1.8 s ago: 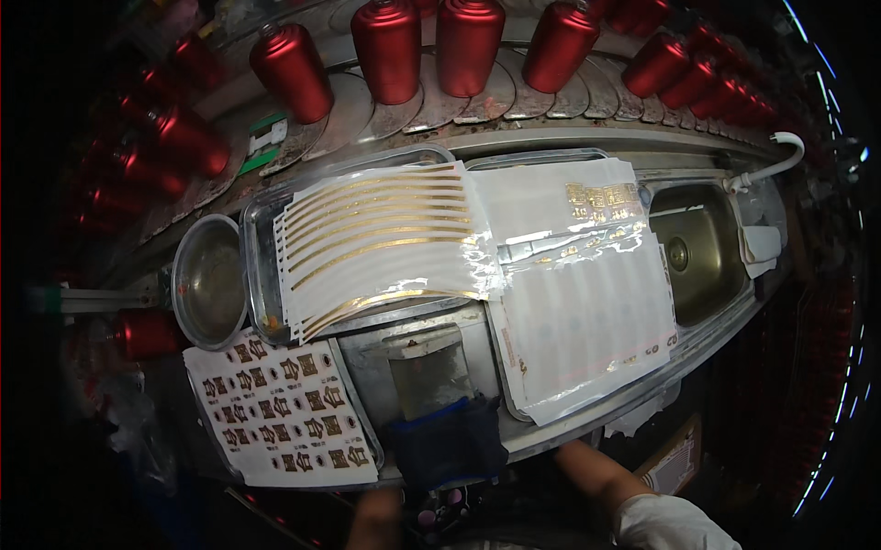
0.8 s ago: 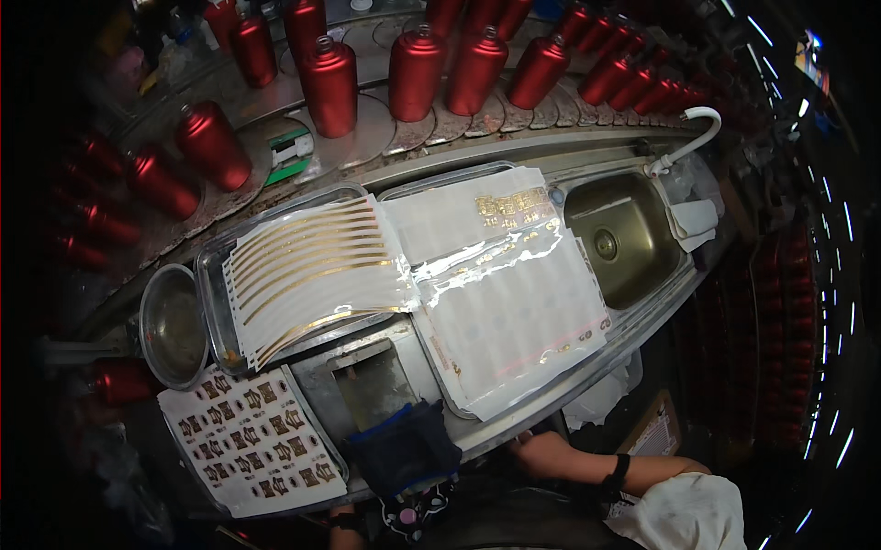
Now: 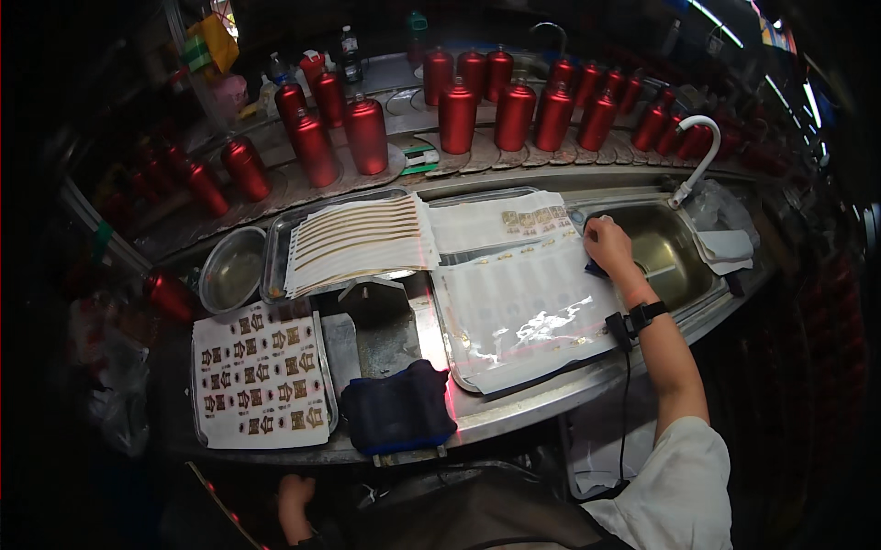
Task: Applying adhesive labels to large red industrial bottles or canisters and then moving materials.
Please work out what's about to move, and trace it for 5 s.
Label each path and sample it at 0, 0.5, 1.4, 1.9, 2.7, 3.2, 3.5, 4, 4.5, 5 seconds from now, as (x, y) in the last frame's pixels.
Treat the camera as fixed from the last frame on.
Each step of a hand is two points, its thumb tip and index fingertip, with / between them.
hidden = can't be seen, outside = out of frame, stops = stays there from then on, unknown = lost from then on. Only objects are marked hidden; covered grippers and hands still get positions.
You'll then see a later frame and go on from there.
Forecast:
red bottle: (207, 190) (207, 190) (207, 190) (315, 138) (362, 393) (378, 373) (389, 385) (384, 363) (387, 365) (408, 366)
white translucent cover sheet: (530, 309) (601, 333) hidden hidden hidden hidden hidden hidden hidden hidden
gold character label: hidden hidden hidden hidden hidden hidden hidden (196, 354) (204, 358) (210, 341)
right hand: (591, 239)/(590, 234) (690, 300)/(697, 309) (697, 305)/(701, 295) (477, 279)/(479, 264) (405, 452)/(399, 396) (426, 432)/(393, 387) (436, 442)/(399, 399) (434, 432)/(407, 362) (435, 429)/(410, 365) (443, 430)/(433, 366)

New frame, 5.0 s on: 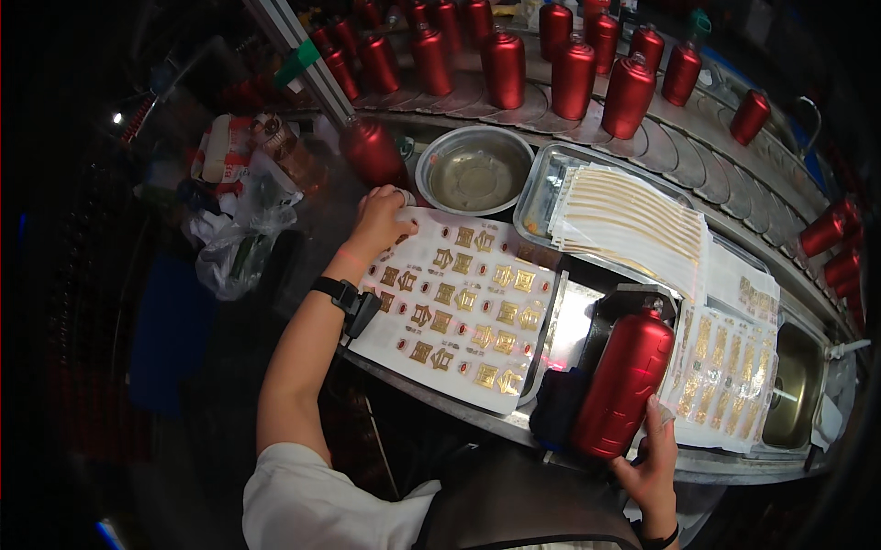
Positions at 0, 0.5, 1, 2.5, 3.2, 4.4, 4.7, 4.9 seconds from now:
gold character label: (401, 228) (454, 256) (452, 191) (669, 365) (657, 361) stops
left hand: (410, 224)/(405, 204) (428, 238)/(433, 231) (442, 175)/(436, 164) (638, 334)/(647, 291) (626, 391)/(605, 319) (627, 361)/(605, 314) (625, 358)/(606, 313) (624, 337)/(608, 305)
right hand: (611, 455)/(648, 399) (610, 451)/(636, 394) (606, 460)/(644, 402) (621, 406)/(660, 359) (646, 351)/(662, 325) (639, 337)/(659, 322) (647, 332)/(658, 321) (655, 335)/(659, 319)

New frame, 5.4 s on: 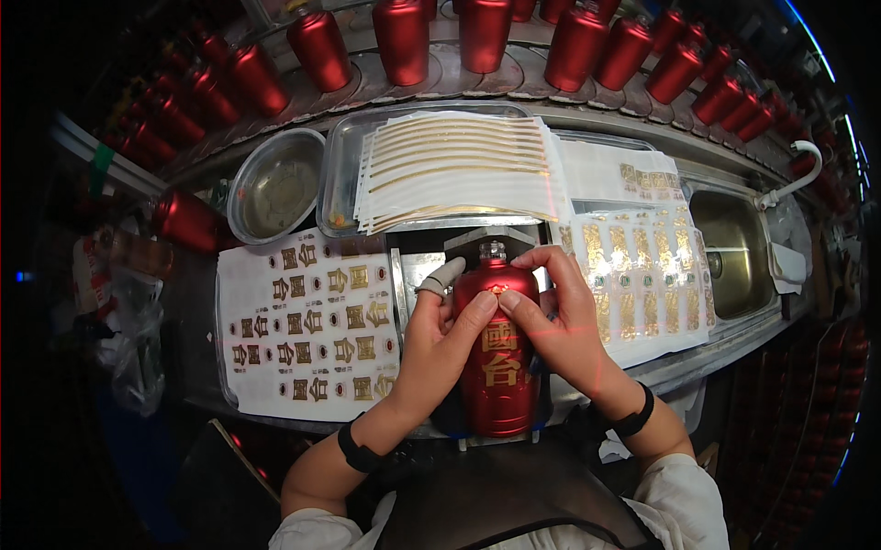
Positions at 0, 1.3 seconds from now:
left hand: (486, 295)/(468, 261) (489, 366)/(455, 296)
right hand: (503, 297)/(521, 265) (512, 370)/(543, 288)

